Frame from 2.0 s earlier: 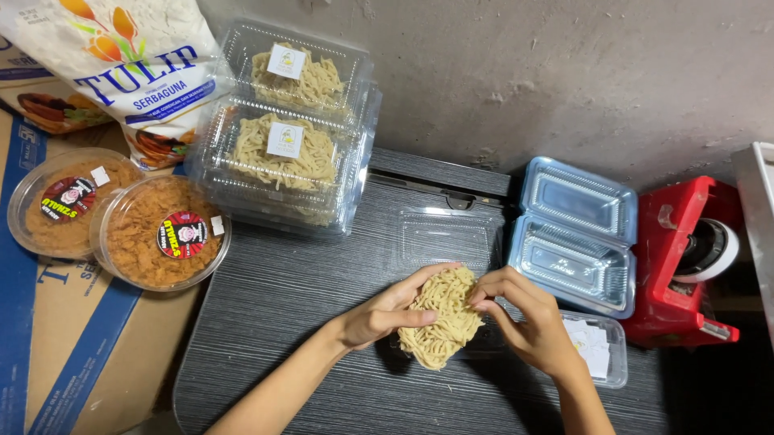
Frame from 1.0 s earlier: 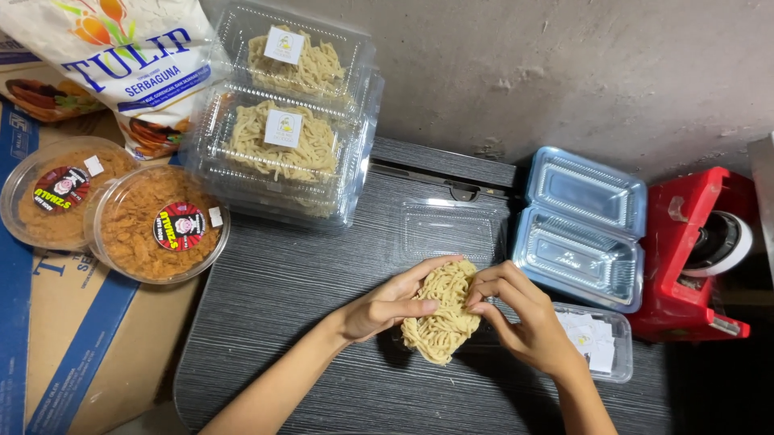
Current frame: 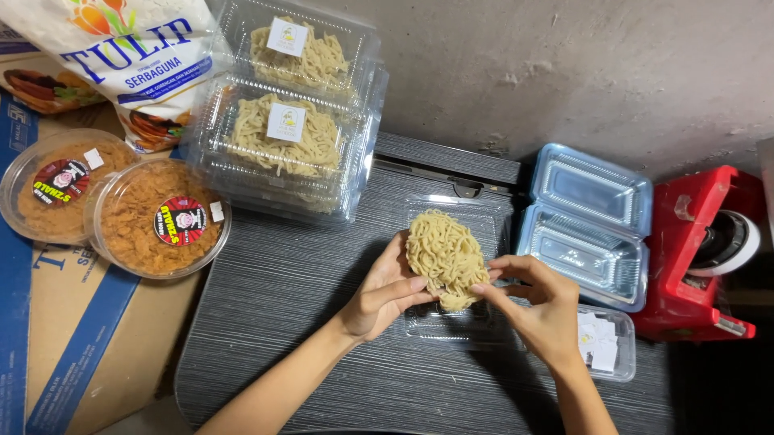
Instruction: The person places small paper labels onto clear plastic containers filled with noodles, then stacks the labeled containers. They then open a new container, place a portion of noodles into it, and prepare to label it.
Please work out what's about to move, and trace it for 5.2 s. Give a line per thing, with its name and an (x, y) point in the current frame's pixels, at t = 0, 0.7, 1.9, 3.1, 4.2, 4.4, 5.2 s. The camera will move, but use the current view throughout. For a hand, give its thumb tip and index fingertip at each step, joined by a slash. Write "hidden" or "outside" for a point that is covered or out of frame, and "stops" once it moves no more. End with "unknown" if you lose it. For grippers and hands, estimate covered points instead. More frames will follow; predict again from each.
portion of yellow noodles: (446, 259) (438, 264) (437, 273) (445, 281) (445, 280) (444, 280) (449, 285)
left hand: (424, 284)/(430, 230) (399, 267)/(428, 240) (369, 266)/(423, 225) (405, 304)/(455, 240) (414, 322)/(453, 239) (419, 326)/(451, 239) (422, 324)/(457, 244)
right hand: (473, 293)/(489, 267) (486, 283)/(493, 259) (459, 306)/(473, 294) (448, 310)/(448, 308) (448, 310)/(459, 300) (447, 304)/(457, 297) (455, 302)/(465, 294)

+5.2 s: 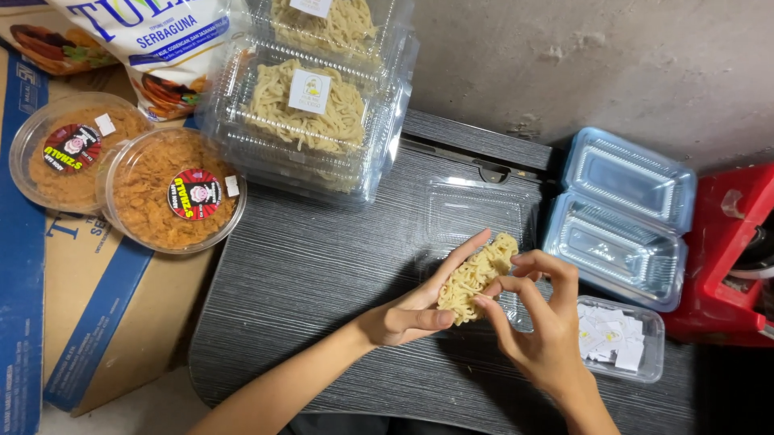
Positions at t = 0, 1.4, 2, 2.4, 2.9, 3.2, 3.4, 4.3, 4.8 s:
portion of yellow noodles: (476, 278) (478, 292) (480, 286) (478, 284) (476, 282) (479, 287) (476, 286) (488, 297) (482, 302)
left hand: (451, 320)/(488, 234) (455, 316)/(498, 247) (459, 323)/(497, 244) (444, 299)/(492, 239) (427, 287)/(493, 238) (428, 287)/(497, 244) (427, 283)/(494, 241) (475, 274)/(478, 243) (479, 298)/(471, 261)
right hand: (479, 295)/(492, 287) (486, 297)/(498, 282) (495, 291)/(497, 285) (511, 293)/(514, 281) (508, 280)/(519, 271) (523, 274)/(524, 274) (530, 275)/(519, 268) (520, 270)/(505, 283) (504, 286)/(515, 317)

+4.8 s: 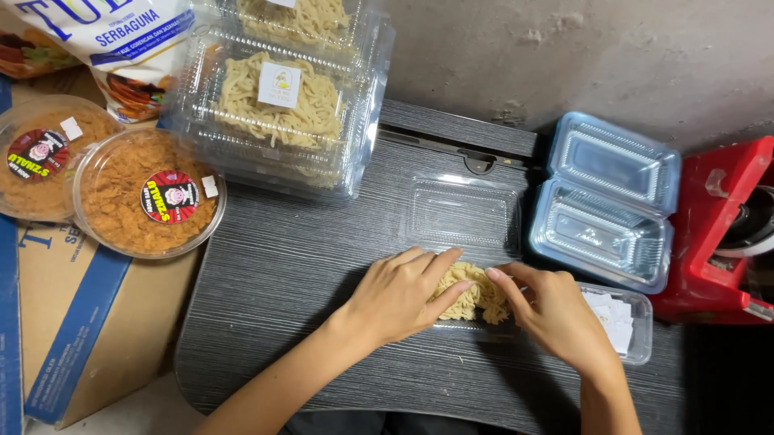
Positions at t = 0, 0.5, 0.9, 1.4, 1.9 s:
portion of yellow noodles: (468, 291) (467, 295) (472, 297) (454, 311) (454, 311)
clear hinged plastic container: (462, 253) (462, 253) (462, 253) (470, 270) (457, 279)
left hand: (465, 288)/(457, 251) (463, 282)/(454, 260) (467, 310)/(472, 275) (424, 231)/(405, 187) (409, 222)/(410, 214)
right hand: (490, 274)/(503, 305) (501, 285)/(512, 272) (531, 317)/(533, 316) (472, 337)/(457, 326) (463, 345)/(447, 335)

